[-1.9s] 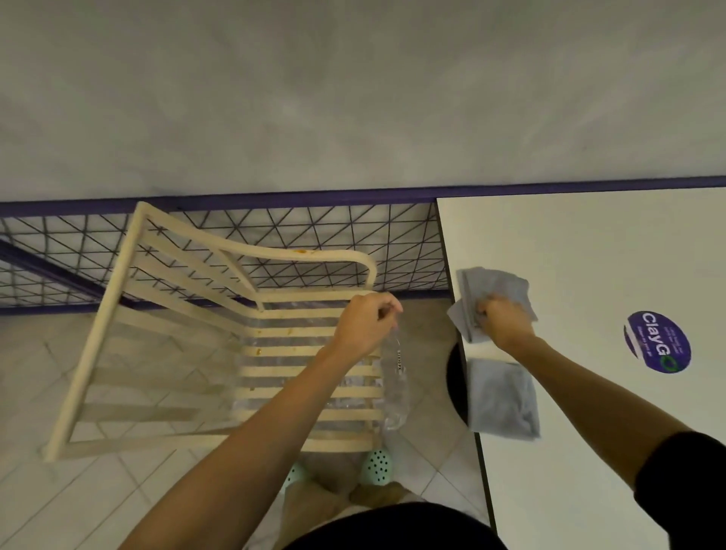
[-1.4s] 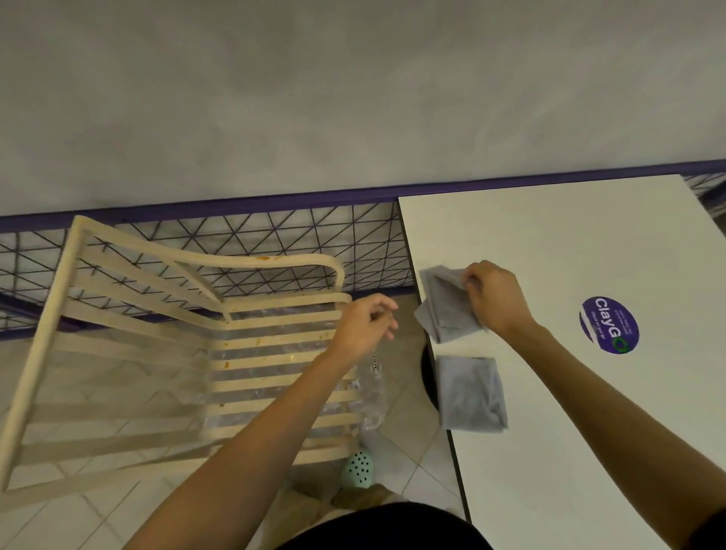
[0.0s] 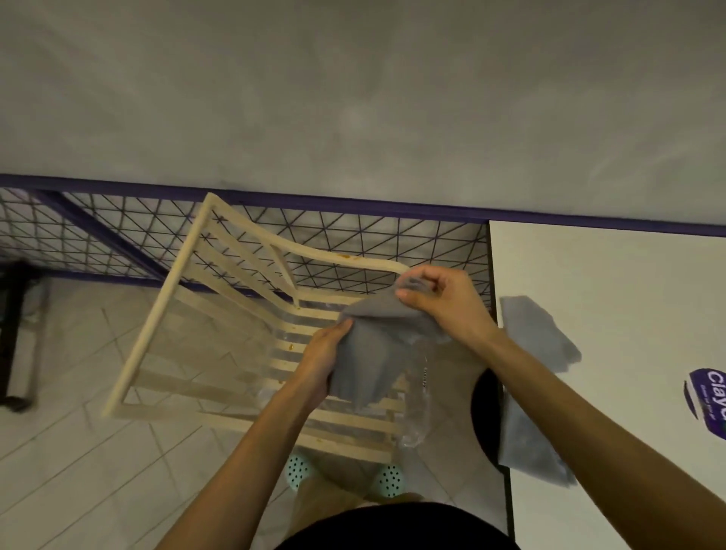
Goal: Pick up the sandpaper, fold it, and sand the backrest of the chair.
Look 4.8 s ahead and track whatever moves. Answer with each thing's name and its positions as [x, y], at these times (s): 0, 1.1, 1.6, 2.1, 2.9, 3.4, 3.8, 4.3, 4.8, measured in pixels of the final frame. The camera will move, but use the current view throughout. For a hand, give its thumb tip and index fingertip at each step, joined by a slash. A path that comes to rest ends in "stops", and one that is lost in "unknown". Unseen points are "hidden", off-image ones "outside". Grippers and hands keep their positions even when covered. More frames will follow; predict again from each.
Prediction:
gray cloth-like sanding sheet: [380, 342] [321, 354] [307, 368] [300, 400] [286, 451] [259, 460] [185, 408] [160, 427] [176, 422]
left hand: [354, 318]/[365, 324] [310, 335]/[317, 326] [281, 344]/[289, 344] [269, 387]/[271, 383] [268, 438]/[262, 430] [199, 466]/[198, 459] [133, 429]/[122, 414] [142, 424]/[142, 404] [172, 428]/[181, 414]
right hand: [400, 293]/[397, 286] [337, 321]/[330, 322] [309, 343]/[314, 340] [303, 389]/[307, 373] [287, 441]/[286, 435] [261, 451]/[257, 444] [190, 412]/[181, 409] [143, 440]/[151, 406] [167, 430]/[169, 405]

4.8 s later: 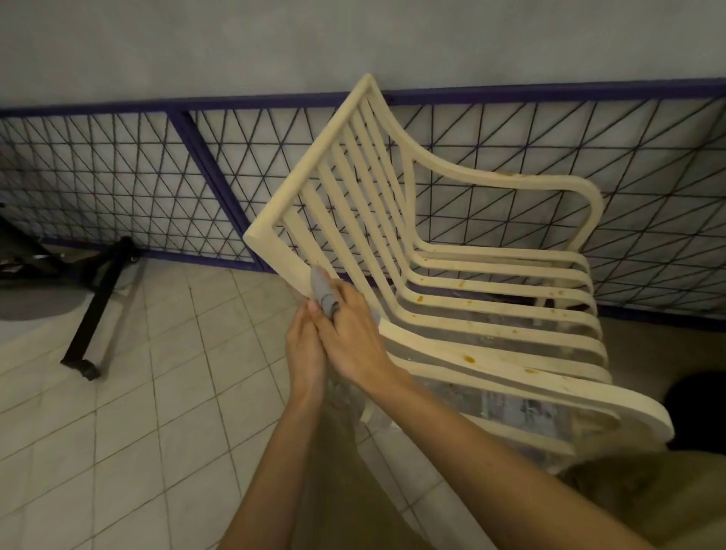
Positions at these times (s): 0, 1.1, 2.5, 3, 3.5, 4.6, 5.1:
gray cloth-like sanding sheet: [326, 293] [376, 330] [392, 332] [390, 335] [403, 341] [426, 351] [436, 357]
left hand: [316, 305]/[326, 294] [354, 321]/[346, 292] [377, 332]/[366, 310] [379, 335]/[368, 313] [377, 326]/[366, 312] [388, 322]/[384, 322] [393, 328]/[396, 325]
right hand: [314, 300]/[319, 267] [390, 300]/[363, 307] [402, 336]/[397, 329] [396, 344]/[395, 324] [381, 367]/[396, 315] [404, 368]/[420, 328] [418, 380]/[431, 336]

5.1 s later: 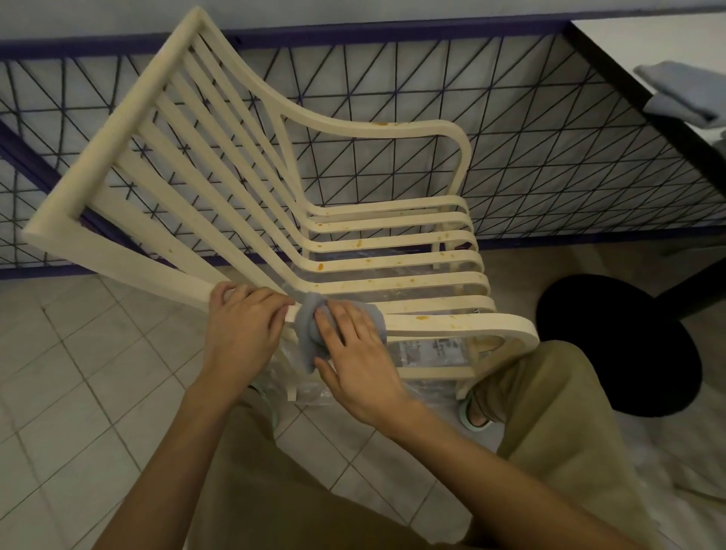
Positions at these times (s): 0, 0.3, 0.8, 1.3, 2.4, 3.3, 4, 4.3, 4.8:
gray cloth-like sanding sheet: [331, 327] [326, 325] [329, 324] [344, 328] [351, 325] [360, 328] [358, 328] [357, 320] [383, 331]
left hand: [280, 307]/[284, 303] [285, 305]/[286, 302] [284, 305]/[286, 303] [285, 306]/[288, 300] [309, 316]/[318, 305] [325, 304]/[329, 298] [330, 301]/[333, 302] [334, 311]/[333, 312] [332, 310]/[332, 311]
right hand: [317, 355]/[323, 307] [309, 328]/[322, 300] [322, 308]/[333, 308] [327, 340]/[337, 301] [352, 349]/[348, 308] [364, 359]/[361, 313] [369, 341]/[366, 311] [357, 298]/[375, 314] [392, 318]/[396, 320]

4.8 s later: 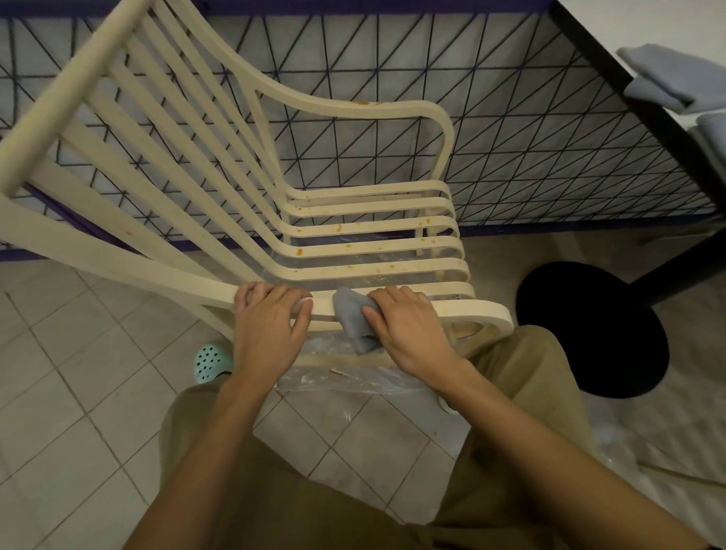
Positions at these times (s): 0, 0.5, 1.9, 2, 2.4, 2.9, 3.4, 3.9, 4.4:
gray cloth-like sanding sheet: [358, 318] [357, 318] [395, 314] [400, 313] [407, 314] [419, 307] [432, 307] [432, 312] [406, 314]
left hand: [306, 297]/[307, 298] [330, 278]/[332, 291] [338, 289]/[336, 306] [338, 289]/[336, 305] [337, 291]/[335, 307] [378, 289]/[373, 310] [382, 295]/[377, 315] [383, 296]/[376, 316] [376, 299]/[374, 315]
right hand: [368, 304]/[372, 306] [362, 298]/[372, 308] [403, 293]/[415, 309] [408, 287]/[423, 309] [398, 282]/[415, 305] [417, 279]/[439, 303] [428, 281]/[449, 307] [446, 318]/[438, 299] [417, 320]/[408, 303]

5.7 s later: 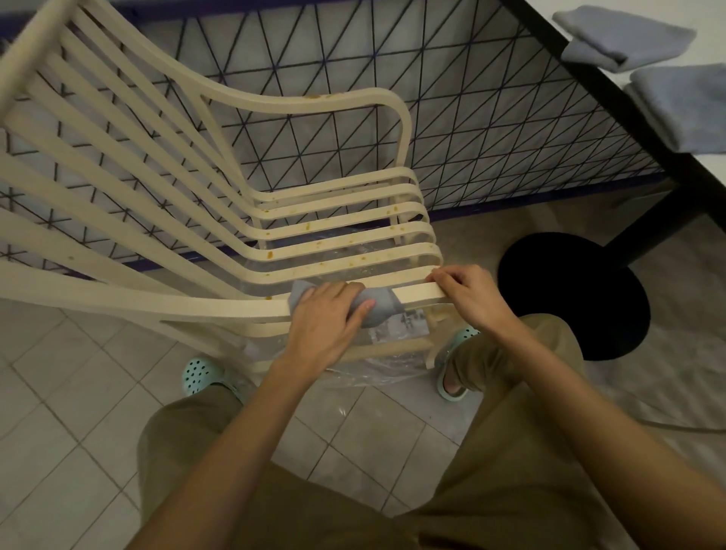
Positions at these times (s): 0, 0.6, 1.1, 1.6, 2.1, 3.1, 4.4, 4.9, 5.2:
gray cloth-like sanding sheet: [354, 303] [403, 285] [390, 311] [381, 304] [446, 297] [401, 301] [319, 315] [268, 312] [327, 304]
left hand: [368, 298]/[362, 290] [464, 280]/[452, 277] [380, 290]/[387, 288] [343, 276]/[337, 295] [343, 279]/[339, 295] [324, 291]/[332, 290] [227, 314]/[236, 321] [210, 309]/[210, 310] [211, 310]/[209, 309]
right hand: [437, 270]/[423, 283] [462, 262]/[449, 256] [393, 287]/[395, 297] [367, 277]/[386, 295] [438, 265]/[444, 297] [407, 303]/[400, 279] [299, 317]/[306, 299] [247, 329]/[252, 304] [307, 321]/[309, 303]

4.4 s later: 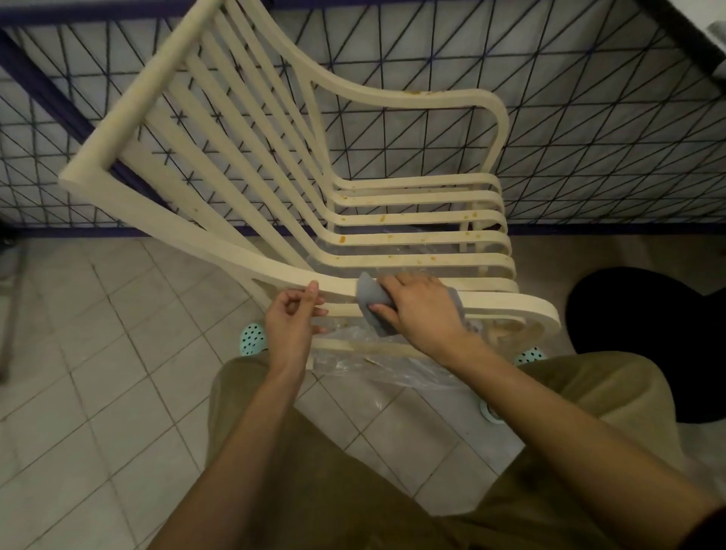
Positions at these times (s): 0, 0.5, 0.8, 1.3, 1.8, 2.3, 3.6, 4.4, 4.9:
gray cloth-like sanding sheet: [391, 304] [343, 292] [401, 295] [458, 304] [359, 294] [397, 364] [343, 348] [465, 353] [413, 352]
left hand: [311, 285]/[316, 294] [296, 278]/[294, 279] [297, 279]/[294, 278] [298, 280]/[297, 282] [300, 281]/[299, 285] [371, 340]/[391, 355] [333, 352]/[330, 348] [349, 383]/[342, 345] [329, 383]/[320, 347]
right hand: [373, 302]/[381, 286] [323, 304]/[329, 281] [379, 307]/[383, 291] [426, 311]/[428, 296] [339, 301]/[335, 268] [392, 366]/[382, 351] [357, 346]/[352, 346] [475, 374]/[471, 340] [397, 382]/[405, 343]

